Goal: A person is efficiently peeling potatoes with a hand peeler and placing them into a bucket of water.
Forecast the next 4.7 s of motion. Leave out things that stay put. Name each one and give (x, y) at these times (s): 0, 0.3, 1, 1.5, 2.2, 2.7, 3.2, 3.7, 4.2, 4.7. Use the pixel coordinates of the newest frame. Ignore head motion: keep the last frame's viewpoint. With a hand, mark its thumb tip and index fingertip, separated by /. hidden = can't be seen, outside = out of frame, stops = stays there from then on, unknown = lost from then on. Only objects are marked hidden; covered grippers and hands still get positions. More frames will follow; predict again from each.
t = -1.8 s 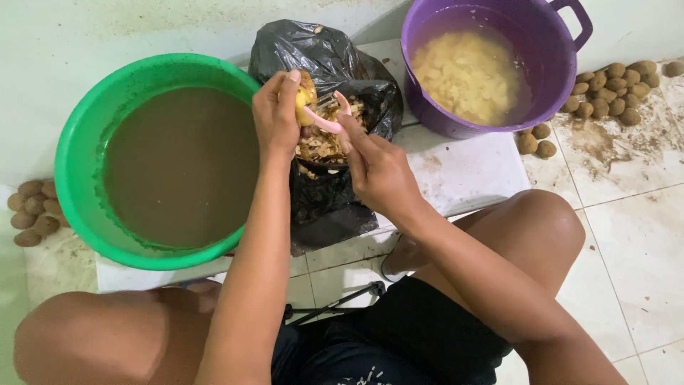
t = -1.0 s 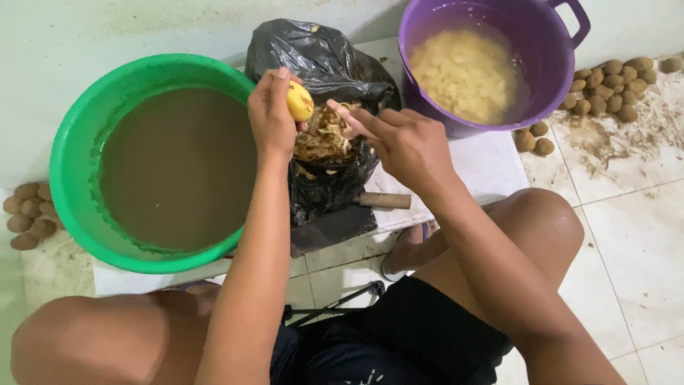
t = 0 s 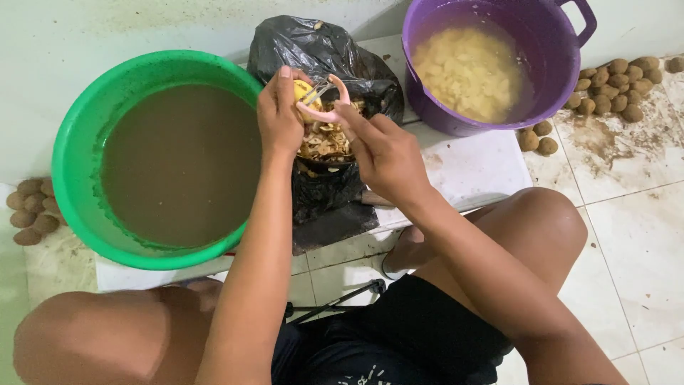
partly peeled yellow potato: (306, 98) (302, 95) (292, 95) (307, 100) (279, 98) (303, 100) (300, 98) (300, 99) (306, 99) (293, 95)
pink Y-shaped peeler: (339, 114) (336, 121) (348, 119) (338, 122) (343, 132) (338, 122) (337, 126) (344, 130) (339, 119) (337, 135)
left hand: (284, 71)/(310, 90) (282, 72)/(308, 91) (267, 69)/(294, 84) (288, 70)/(312, 94) (261, 69)/(291, 82) (282, 72)/(310, 94) (275, 75)/(304, 89) (272, 74)/(301, 87) (278, 77)/(306, 88) (260, 74)/(291, 81)
right hand: (352, 133)/(341, 107) (349, 142)/(338, 114) (355, 137)/(349, 109) (350, 141)/(340, 114) (353, 147)/(344, 120) (350, 141)/(340, 113) (347, 150)/(339, 116) (354, 148)/(344, 122) (349, 140)/(341, 110) (347, 154)/(340, 124)

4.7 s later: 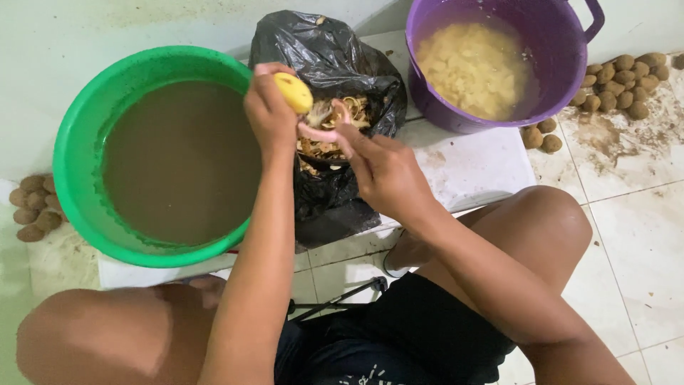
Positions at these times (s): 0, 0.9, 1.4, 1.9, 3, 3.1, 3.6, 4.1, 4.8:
partly peeled yellow potato: (293, 93) (314, 98) (309, 96) (306, 97) (307, 98) (303, 98) (314, 111) (309, 97) (309, 107)
pink Y-shaped peeler: (338, 134) (364, 118) (368, 112) (367, 111) (358, 99) (362, 97) (344, 107) (363, 92) (339, 110)
left hand: (260, 72)/(291, 79) (345, 105)/(316, 86) (317, 87)/(312, 85) (288, 87)/(306, 77) (293, 76)/(312, 80) (285, 75)/(311, 84) (298, 80)/(318, 86) (328, 106)/(306, 81) (289, 73)/(307, 91)
right hand: (348, 152)/(340, 123) (371, 136)/(371, 96) (370, 130)/(373, 95) (377, 122)/(372, 102) (362, 124)/(364, 91) (367, 122)/(366, 86) (354, 123)/(346, 90) (368, 105)/(358, 68) (347, 132)/(341, 101)

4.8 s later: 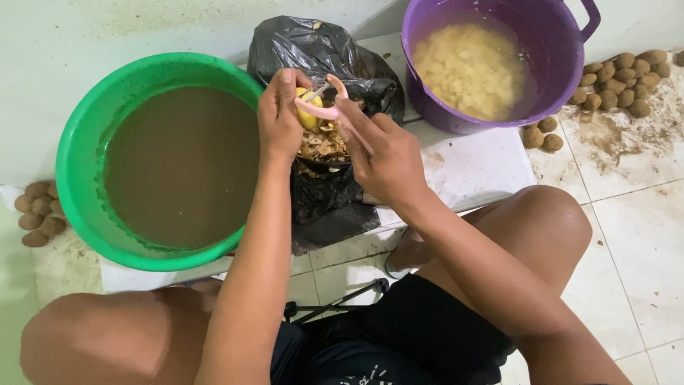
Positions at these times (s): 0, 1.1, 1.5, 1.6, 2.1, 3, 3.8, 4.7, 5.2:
partly peeled yellow potato: (308, 108) (291, 101) (310, 110) (309, 109) (302, 107) (307, 108) (301, 99) (299, 100) (288, 93)
pink Y-shaped peeler: (338, 111) (326, 128) (339, 117) (336, 117) (332, 122) (336, 116) (336, 127) (335, 123) (341, 122)
left hand: (287, 75)/(306, 93) (265, 71)/(300, 95) (293, 76)/(316, 95) (294, 79)/(316, 99) (290, 84)/(312, 97) (293, 75)/(299, 113) (278, 71)/(312, 97) (277, 71)/(290, 108) (259, 67)/(288, 93)
right hand: (346, 132)/(340, 102) (333, 152)/(329, 120) (346, 139)/(341, 108) (342, 141)/(339, 109) (342, 145)/(334, 113) (343, 140)/(339, 108) (347, 151)/(340, 120) (339, 147)/(337, 116) (346, 148)/(344, 115)

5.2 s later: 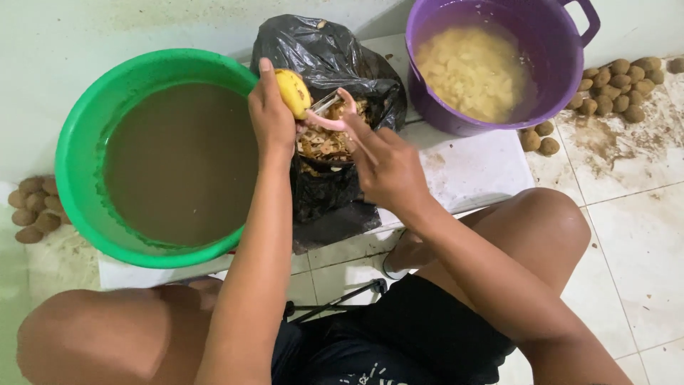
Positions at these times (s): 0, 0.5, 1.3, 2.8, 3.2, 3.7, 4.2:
partly peeled yellow potato: (293, 93) (310, 99) (312, 112) (313, 107) (301, 98) (290, 92) (304, 99)
pink Y-shaped peeler: (345, 123) (377, 97) (372, 103) (341, 117) (336, 127) (351, 128) (340, 116)
left hand: (265, 66)/(293, 94) (323, 91)/(316, 88) (300, 83)/(329, 76) (300, 77)/(318, 92) (284, 72)/(307, 87) (270, 69)/(293, 76) (283, 72)/(307, 85)
right hand: (349, 148)/(348, 116) (384, 120)/(383, 85) (376, 126)/(376, 90) (346, 142)/(344, 109) (341, 154)/(339, 120) (357, 151)/(349, 119) (343, 142)/(341, 108)

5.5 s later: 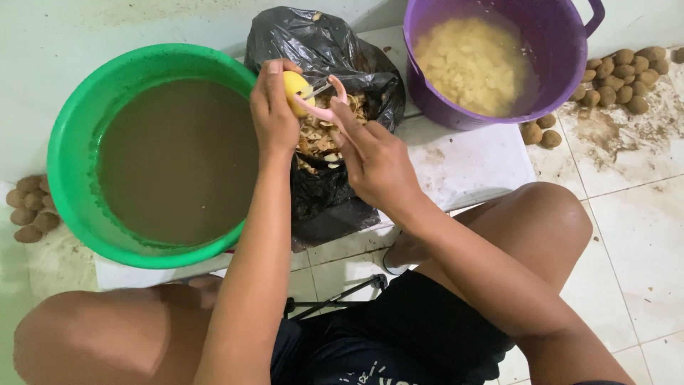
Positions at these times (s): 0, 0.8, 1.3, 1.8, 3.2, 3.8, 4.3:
partly peeled yellow potato: (297, 93) (287, 88) (296, 93) (294, 91) (306, 95) (305, 78) (306, 95)
pink Y-shaped peeler: (335, 113) (343, 133) (334, 115) (338, 122) (369, 111) (351, 115) (341, 102)
left hand: (272, 68)/(299, 77) (255, 66)/(286, 70) (267, 69)/(297, 75) (265, 68)/(296, 76) (300, 78)/(311, 80) (294, 76)/(305, 53) (287, 74)/(320, 74)
right hand: (340, 139)/(336, 104) (350, 156)/(344, 124) (339, 140)/(336, 104) (342, 147)/(337, 112) (378, 132)/(371, 97) (358, 138)/(354, 103) (346, 127)/(342, 94)

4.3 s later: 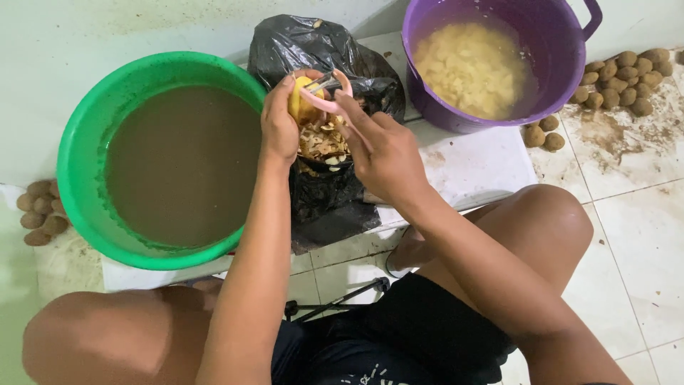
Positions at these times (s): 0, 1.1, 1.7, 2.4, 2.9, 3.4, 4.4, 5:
partly peeled yellow potato: (306, 99) (304, 96) (309, 103) (306, 97) (301, 95) (294, 92) (304, 100) (297, 95)
pink Y-shaped peeler: (340, 106) (329, 119) (332, 115) (329, 116) (328, 119) (325, 123) (332, 119) (330, 124)
left hand: (287, 79)/(319, 79) (279, 73)/(310, 85) (288, 78)/(315, 91) (282, 77)/(312, 89) (275, 78)/(304, 85) (269, 77)/(298, 81) (290, 74)/(294, 99) (279, 74)/(295, 93)
right hand: (345, 130)/(340, 98) (335, 144)/(328, 111) (339, 141)/(332, 105) (332, 145)/(329, 109) (333, 149)/(326, 111) (331, 151)/(325, 116) (339, 143)/(333, 109) (334, 149)/(329, 115)

